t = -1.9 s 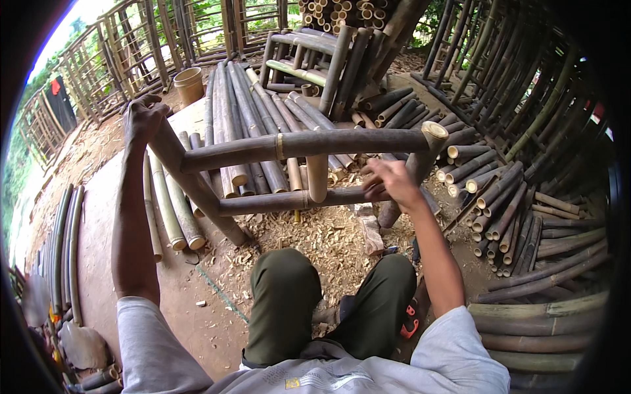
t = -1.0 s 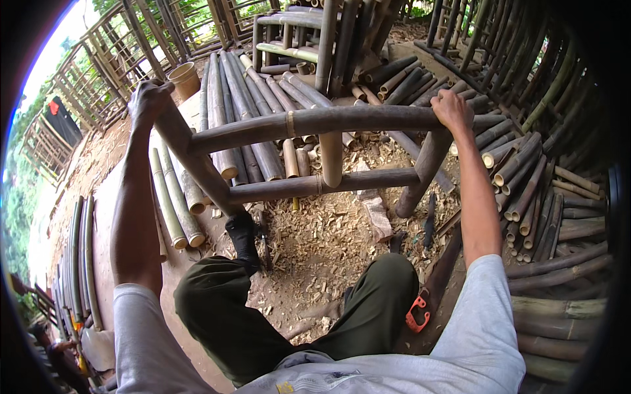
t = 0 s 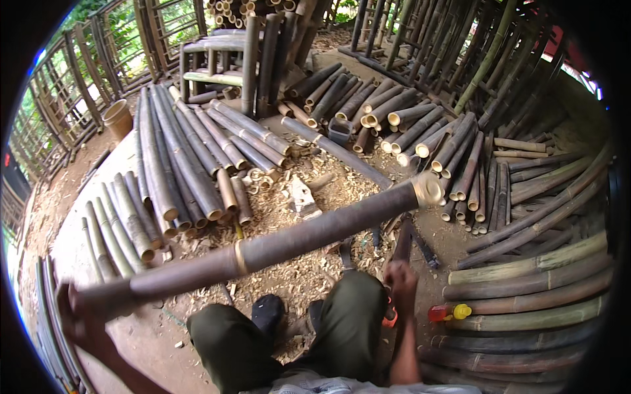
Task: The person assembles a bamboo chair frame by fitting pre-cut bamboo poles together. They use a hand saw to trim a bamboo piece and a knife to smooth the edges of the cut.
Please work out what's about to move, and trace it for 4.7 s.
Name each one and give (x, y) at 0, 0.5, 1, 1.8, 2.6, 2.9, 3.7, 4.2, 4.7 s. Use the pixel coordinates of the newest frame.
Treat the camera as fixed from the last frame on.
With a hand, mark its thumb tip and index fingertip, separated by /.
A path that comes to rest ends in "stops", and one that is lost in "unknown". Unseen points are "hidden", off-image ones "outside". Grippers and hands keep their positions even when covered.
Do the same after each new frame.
bamboo chair frame: (271, 248) (260, 246) (218, 261) (136, 207) (282, 69) (260, 58) (231, 64) (219, 67) (215, 68)
left hand: (72, 294)/(63, 281) (76, 275)/(51, 261) (218, 277)/(214, 240) (123, 153)/(123, 162) (278, 47)/(268, 49) (269, 57)/(260, 58) (252, 123)/(243, 113) (202, 158)/(190, 150) (199, 161)/(192, 151)
right hand: (395, 265)/(388, 272) (384, 236)/(369, 230) (349, 180)/(336, 171) (271, 384)/(247, 316) (342, 158)/(359, 138) (320, 144)/(335, 127) (288, 39)/(300, 35) (276, 36)/(301, 34) (265, 74)/(281, 70)

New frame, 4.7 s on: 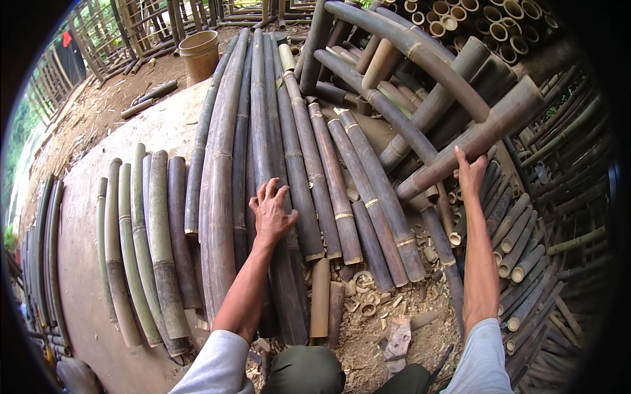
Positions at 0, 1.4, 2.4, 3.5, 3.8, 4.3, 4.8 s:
bamboo chair frame: (399, 87) (404, 84) (402, 112) stops
left hand: (291, 214)/(286, 188) (285, 211)/(278, 193) (316, 372)/(330, 354) outside outside/(253, 393) outside (238, 333)/(238, 330)
right hand: (455, 145)/(470, 148) (436, 158)/(451, 161) (410, 385)/(412, 380) outside outside outside outside

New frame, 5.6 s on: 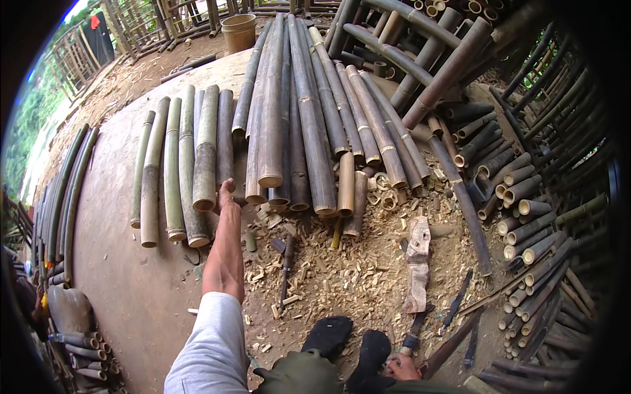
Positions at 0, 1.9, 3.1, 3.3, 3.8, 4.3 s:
short dark bamboo tube: (225, 143) (411, 282) (365, 272) (365, 267) (359, 273) (356, 270)
pale wooden block: (418, 264) (418, 264) (415, 260) (439, 282) (390, 285) (448, 298)
metal caliper: (286, 268) (278, 265) (404, 227) stops
left hand: (229, 176)/(229, 182) (284, 260)/(272, 252) (332, 288)/(336, 261) (322, 293)/(322, 263) (321, 287)/(327, 261) (332, 287)/(340, 292)
right hand: (388, 362)/(388, 361) (438, 338)/(451, 312) (402, 291)/(422, 281) (428, 301)/(439, 296) (391, 306)/(405, 285) outside

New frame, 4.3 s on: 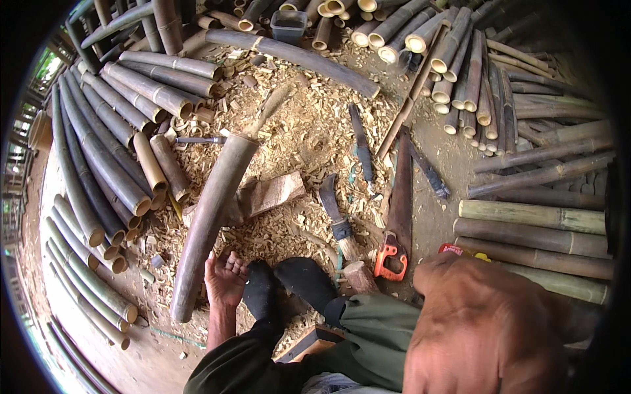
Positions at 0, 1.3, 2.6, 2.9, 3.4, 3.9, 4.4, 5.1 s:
short dark bamboo tube: (209, 225) (170, 219) (134, 253) (126, 253) (149, 246) (151, 264) (147, 260) (137, 264)
long machete knife: hidden hidden (406, 329) (405, 300) (394, 212) (278, 178) (275, 182) (297, 150)
left hand: (213, 254)/(228, 248) (144, 276)/(149, 250) (107, 275)/(100, 261) (122, 265)/(104, 250) (157, 259)/(137, 247) (161, 276)/(131, 260) (166, 261)/(131, 254) (171, 251)/(134, 248)
right hand: outside (456, 265)/(360, 197) (404, 303)/(417, 299) (410, 310)/(423, 306) (384, 257)/(384, 239) (292, 210)/(298, 195) (292, 206)/(300, 202) (283, 200)/(292, 196)

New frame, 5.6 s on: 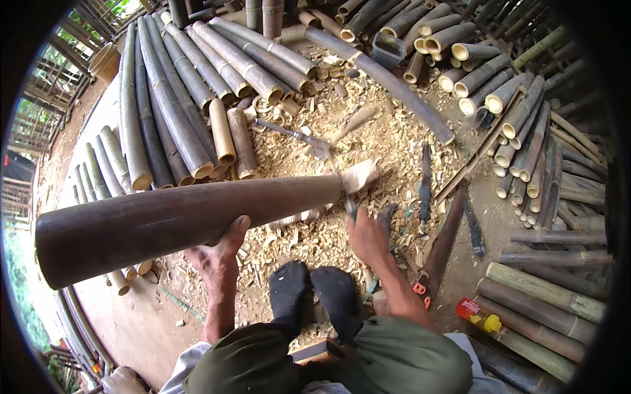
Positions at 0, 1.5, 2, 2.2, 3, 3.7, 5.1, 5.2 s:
short dark bamboo tube: (189, 219) (196, 215) (193, 217) (199, 209) (197, 220) (231, 238) (246, 243) (246, 243)
long machete knife: (344, 190) (342, 173) (355, 161) (347, 194) (358, 175) (387, 146) stops
left hand: (240, 219)/(196, 199) (230, 209)/(192, 198) (230, 208)/(196, 200) (234, 206)/(197, 195) (232, 231)/(207, 194) (184, 251)/(192, 236) (273, 290)/(274, 291) (276, 287)/(276, 288)
right hand: (351, 217)/(360, 216) (348, 211)/(359, 210) (355, 214)/(366, 205) (348, 217)/(359, 215) (358, 219)/(368, 214) (391, 168)/(406, 151) (369, 314)/(373, 313) (369, 315)/(372, 314)

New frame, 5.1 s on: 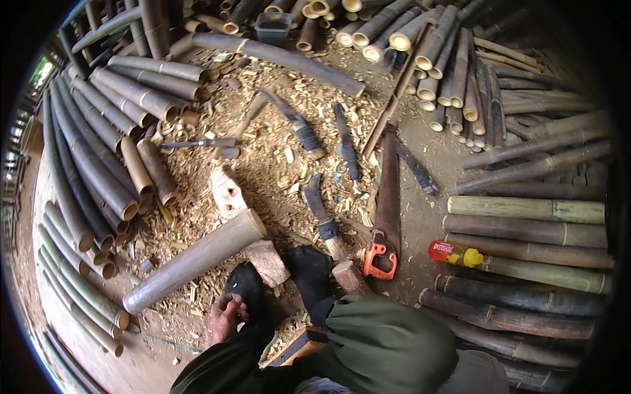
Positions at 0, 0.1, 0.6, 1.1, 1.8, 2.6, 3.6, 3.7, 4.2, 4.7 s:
long machete knife: (294, 122) (294, 122) (294, 122) (294, 122) (294, 122) (301, 124) (272, 211) (269, 210) (247, 209) (251, 219)
short curved knife: (323, 219) (323, 219) (323, 219) (322, 216) (409, 212) hidden (384, 229) stops
metal caliper: (200, 144) (200, 144) (200, 144) (200, 144) (200, 144) (153, 132) (149, 146) stops
left hand: (235, 298)/(236, 299) (236, 295)/(238, 296) (246, 305)/(246, 304) outside (194, 182)/(192, 154) (180, 182)/(179, 154) (210, 270)/(198, 244) (212, 267)/(199, 243) stops
right hand: (341, 290)/(344, 288) (341, 292)/(344, 289) (328, 236)/(341, 221) (317, 230)/(333, 215) (405, 225)/(416, 221) (311, 147)/(320, 127) (291, 244)/(287, 244) (290, 243)/(292, 231) (279, 244)/(278, 217) (276, 238)/(280, 222)

